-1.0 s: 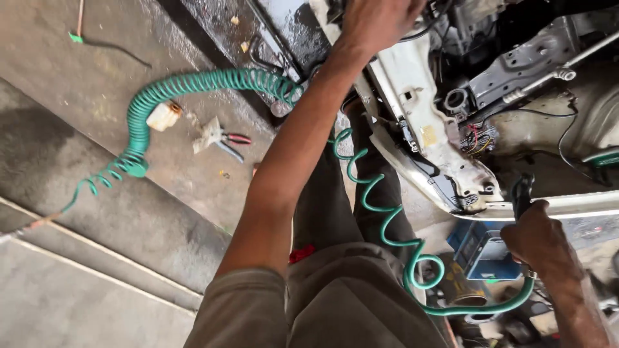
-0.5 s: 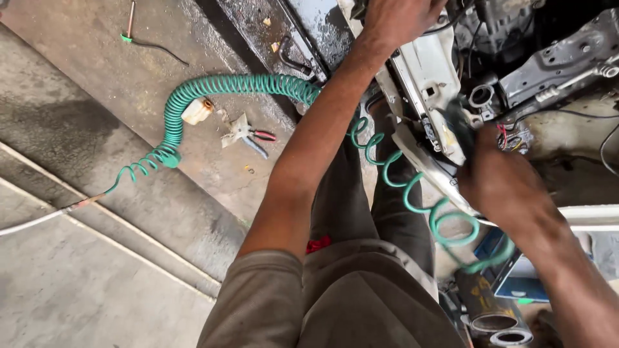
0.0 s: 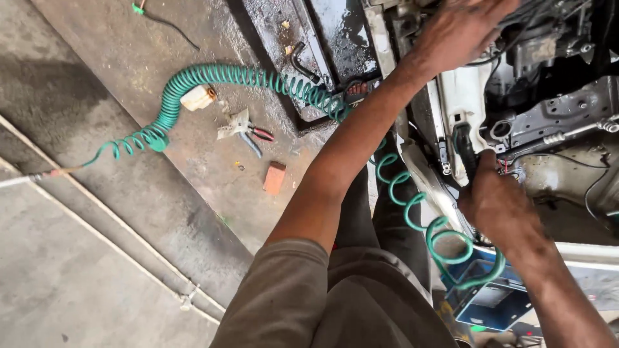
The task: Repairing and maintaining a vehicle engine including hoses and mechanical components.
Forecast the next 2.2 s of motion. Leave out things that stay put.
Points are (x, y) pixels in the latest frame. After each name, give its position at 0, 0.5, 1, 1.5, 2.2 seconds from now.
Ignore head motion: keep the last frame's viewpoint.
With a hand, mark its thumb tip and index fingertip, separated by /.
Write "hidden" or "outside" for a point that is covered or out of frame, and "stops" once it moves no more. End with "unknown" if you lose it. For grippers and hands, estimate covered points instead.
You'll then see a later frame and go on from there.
black air blow gun: (465, 150) (470, 127) (475, 100) (488, 107) (483, 234)
green coiled air hose: (288, 86) (262, 78) (252, 67) (253, 95) (274, 203)
right hand: (471, 194)/(488, 169) (461, 169)/(488, 138) (464, 128)/(498, 96) (464, 138)/(499, 112) (450, 258)/(489, 242)

